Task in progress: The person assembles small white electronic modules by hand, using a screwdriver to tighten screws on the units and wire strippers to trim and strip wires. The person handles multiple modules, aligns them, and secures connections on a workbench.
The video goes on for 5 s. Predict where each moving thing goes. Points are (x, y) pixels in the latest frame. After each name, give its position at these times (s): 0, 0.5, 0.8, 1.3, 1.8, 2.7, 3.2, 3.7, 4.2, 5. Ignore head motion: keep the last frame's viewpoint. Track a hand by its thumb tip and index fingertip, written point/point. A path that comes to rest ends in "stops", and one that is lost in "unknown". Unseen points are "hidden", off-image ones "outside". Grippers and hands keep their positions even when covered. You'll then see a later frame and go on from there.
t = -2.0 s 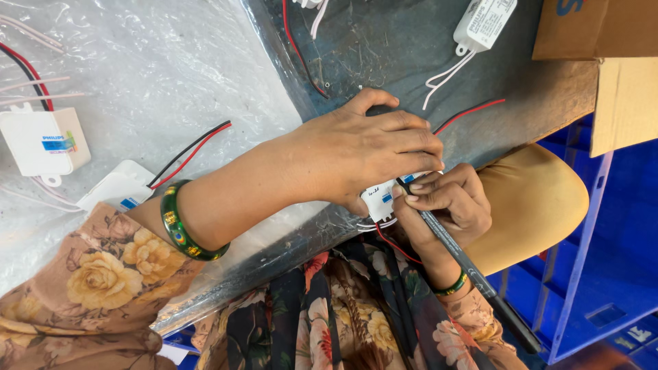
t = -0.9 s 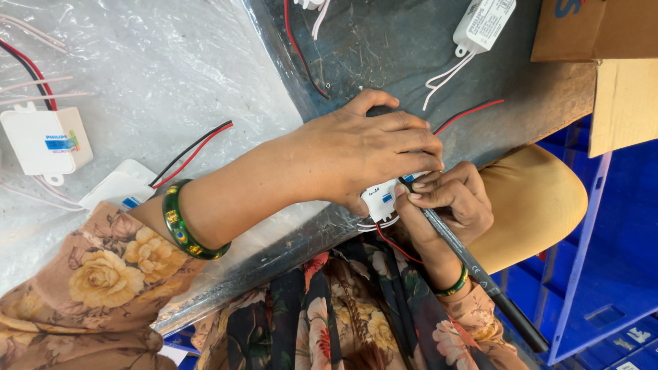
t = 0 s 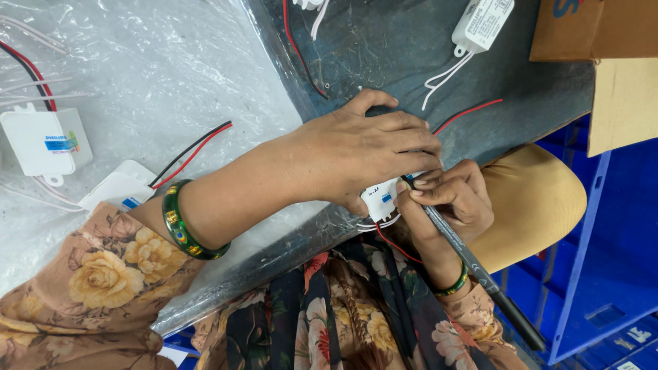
black marker pen: (473, 263) (489, 262) (488, 259) (486, 255) (488, 255) (490, 258) (492, 254) (493, 257) (491, 253) (560, 246)
left hand: (359, 220)/(431, 171) (356, 218)/(442, 159) (358, 221)/(435, 162) (355, 222)/(435, 161) (356, 222)/(435, 161) (356, 224)/(434, 165) (357, 225)/(436, 164) (359, 223)/(437, 160) (357, 222)/(436, 164) (352, 220)/(434, 166)
right hand: (402, 186)/(418, 198) (413, 188)/(432, 206) (412, 185)/(433, 200) (411, 182)/(430, 196) (412, 182)/(433, 195) (413, 183)/(434, 197) (415, 182)/(437, 195) (415, 183)/(437, 194) (417, 178)/(439, 191) (507, 187)/(522, 200)

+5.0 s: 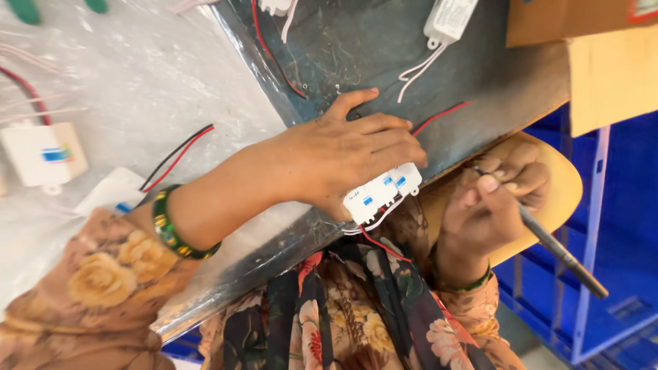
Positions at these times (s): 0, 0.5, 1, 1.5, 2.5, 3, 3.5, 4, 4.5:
black marker pen: (541, 232) (652, 249) outside (655, 214) (628, 211) (625, 213) (605, 219) (583, 267) (565, 230)
bunch of three white wired modules: (382, 190) outside hidden hidden hidden hidden hidden hidden hidden
bunch of three white wired modules: (115, 193) (115, 193) (115, 193) (115, 193) (76, 119) (122, 93) (365, 109) (381, 144) (402, 155)
left hand: (342, 217)/(415, 161) (432, 107)/outside unknown
right hand: (488, 178)/(503, 189) (611, 170)/(622, 192) (635, 133)/(652, 152) (610, 169)/(613, 178) (561, 147)/(575, 156) (559, 147)/(572, 160) (569, 159)/(581, 166) (499, 193)/(525, 207) (518, 171)/(533, 178)

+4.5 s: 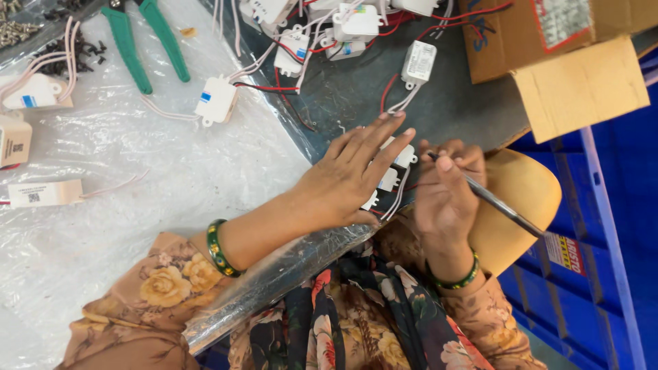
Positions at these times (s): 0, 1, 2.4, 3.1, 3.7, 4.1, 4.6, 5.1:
black marker pen: (487, 195) (465, 195) (480, 191) (512, 243) (493, 227) (512, 216) (490, 205) (483, 203)
left hand: (371, 227)/(405, 131) (354, 223)/(391, 142) (356, 212)/(398, 146) (366, 240)/(417, 158) (337, 205)/(388, 150) (348, 218)/(412, 142) (344, 205)/(400, 140) (350, 205)/(407, 155)
right hand: (442, 162)/(456, 165) (416, 205)/(430, 197) (425, 187)/(441, 183) (455, 191)/(474, 200) (435, 186)/(457, 191) (463, 180)/(483, 180) (438, 190)/(454, 187) (429, 189)/(445, 187)

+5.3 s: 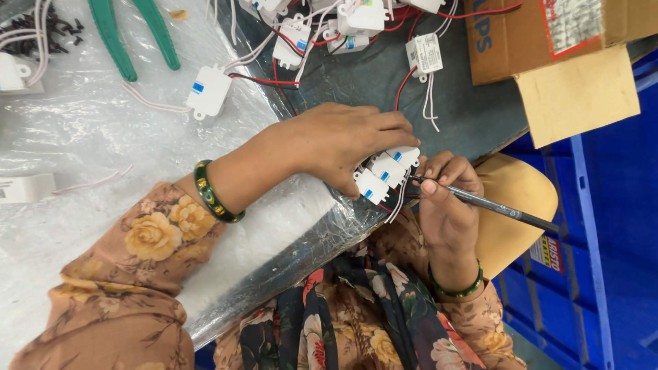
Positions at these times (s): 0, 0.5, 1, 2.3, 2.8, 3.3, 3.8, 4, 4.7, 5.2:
black marker pen: (483, 202) (444, 262) (429, 252) (433, 251) stops
bunch of three white wired modules: (387, 171) (380, 181) stops
left hand: (348, 195)/(412, 144) (345, 202)/(414, 159) (335, 205)/(413, 150) (338, 205)/(406, 158) stops
right hand: (427, 186)/(444, 186) (371, 217)/(390, 224) (361, 209)/(380, 215) (363, 206)/(383, 214) (363, 205)/(382, 213) (368, 204)/(389, 213) stops

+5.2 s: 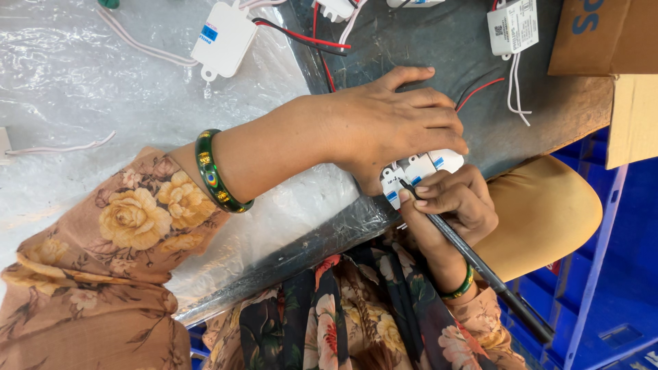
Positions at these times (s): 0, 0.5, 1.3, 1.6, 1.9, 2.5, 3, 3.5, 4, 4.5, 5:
black marker pen: (476, 261) (476, 261) (479, 261) (478, 257) (480, 257) (483, 255) stops
bunch of three white wired modules: (417, 170) (418, 170) (410, 181) stops
left hand: (366, 192)/(460, 150) (369, 192)/(461, 150) (360, 196)/(451, 164) (361, 194)/(449, 162) stops
right hand: (402, 190)/(426, 207) (402, 191)/(426, 207) (410, 192)/(434, 208) (411, 190)/(431, 205) (409, 189)/(431, 204) (411, 186)/(432, 202) (414, 184)/(436, 201) (415, 182)/(438, 199) stops

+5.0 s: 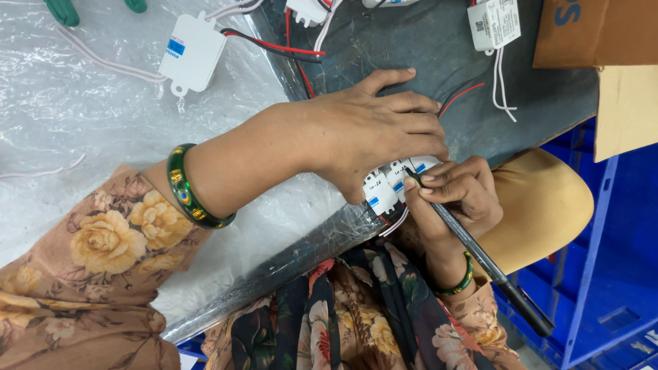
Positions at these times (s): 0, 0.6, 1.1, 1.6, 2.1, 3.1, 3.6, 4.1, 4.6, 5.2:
black marker pen: (479, 251) (498, 251) (488, 250) (488, 248) (489, 246) (494, 246) (492, 245) (492, 247) (490, 244) (501, 252)
right hand: (405, 180)/(429, 197) (431, 179)/(453, 199) (419, 178)/(440, 198) (418, 177)/(438, 195) (419, 176)/(440, 192) (422, 176)/(442, 190) (421, 175)/(442, 190) (422, 176)/(441, 192) (423, 171)/(444, 187) (449, 178)/(468, 200)

